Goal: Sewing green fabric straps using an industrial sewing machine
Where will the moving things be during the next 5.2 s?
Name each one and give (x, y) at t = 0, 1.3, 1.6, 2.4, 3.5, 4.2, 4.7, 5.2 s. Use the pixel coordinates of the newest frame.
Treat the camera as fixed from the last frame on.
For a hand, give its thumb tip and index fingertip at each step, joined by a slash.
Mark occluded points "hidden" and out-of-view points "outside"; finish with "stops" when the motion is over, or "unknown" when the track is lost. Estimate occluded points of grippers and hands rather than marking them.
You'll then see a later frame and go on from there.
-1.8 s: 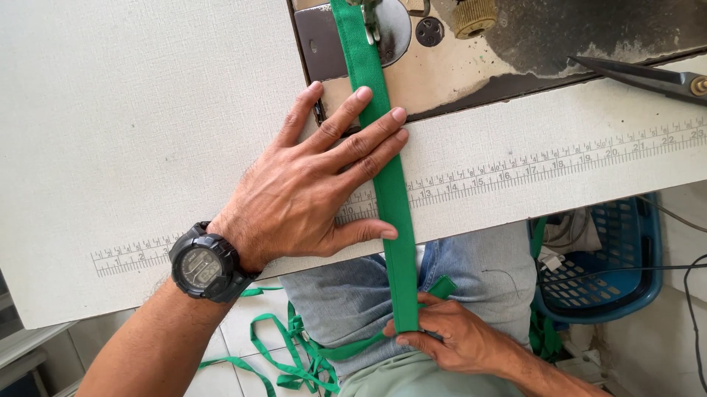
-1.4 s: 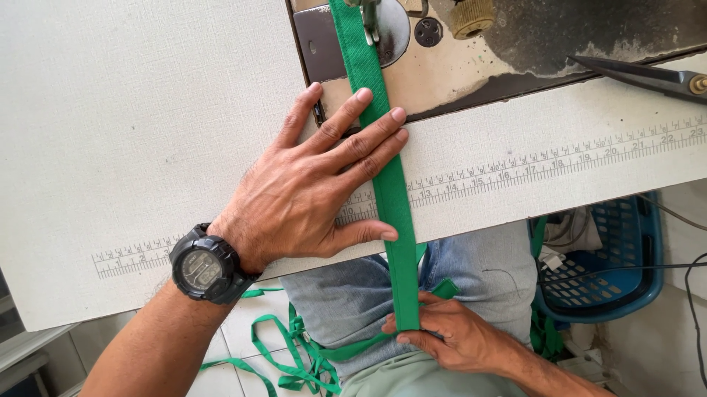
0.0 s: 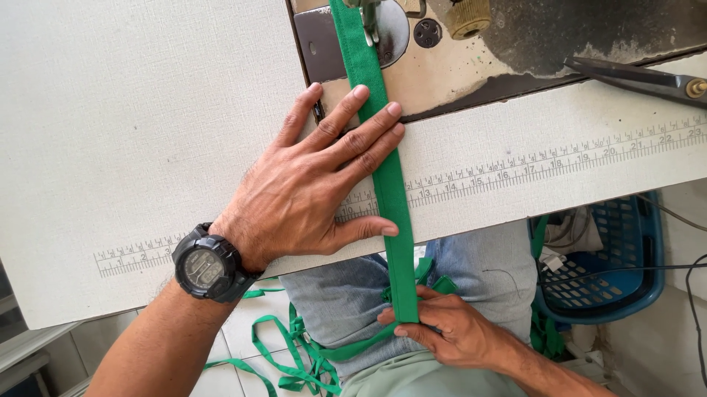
green fabric strap: (389, 182) (390, 183) (391, 184) (389, 182) (363, 109) (369, 73) (391, 178) (395, 188)
black tailor's scissors: (668, 84) (668, 84) (668, 84) (687, 90) (657, 32) stops
left hand: (398, 238)/(405, 129) (400, 237)/(406, 129) (400, 236)/(406, 130) (397, 238)/(403, 124) (372, 232)/(389, 143) (393, 216)/(377, 134) (397, 221)/(398, 135) (413, 224)/(413, 135)
right hand: (400, 331)/(385, 318) (403, 316)/(383, 302) (406, 310)/(382, 296) (693, 101)/(696, 60) (424, 296)/(415, 282) (483, 326)/(476, 320) (421, 342)/(408, 339) (424, 361)/(419, 365)

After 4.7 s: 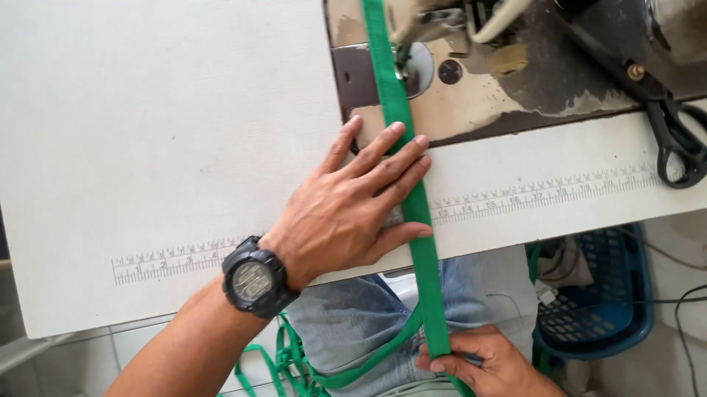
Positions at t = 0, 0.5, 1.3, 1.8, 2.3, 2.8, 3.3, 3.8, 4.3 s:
green fabric strap: (415, 201) (421, 210) (418, 206) (416, 204) (415, 199) (417, 197) (418, 194) (417, 189) (411, 132)
left hand: (429, 239)/(432, 160) (443, 243)/(446, 160) (442, 237)/(442, 153) stops
right hand: (437, 366)/(423, 364) (445, 383)/(439, 388) (441, 374)/(423, 367) (433, 367)/(415, 356) (431, 354)/(415, 344) (431, 336)/(415, 339) (436, 321)/(413, 328) (435, 289)/(417, 306) (437, 300)/(418, 298)

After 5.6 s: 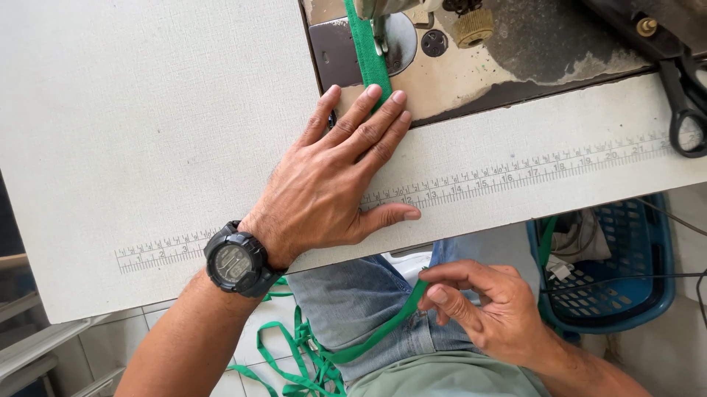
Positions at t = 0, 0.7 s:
green fabric strap: (371, 61) (311, 30)
left hand: (418, 221)/(408, 115) (368, 160)/(350, 115)
right hand: (438, 293)/(421, 280) (390, 155)/(369, 122)

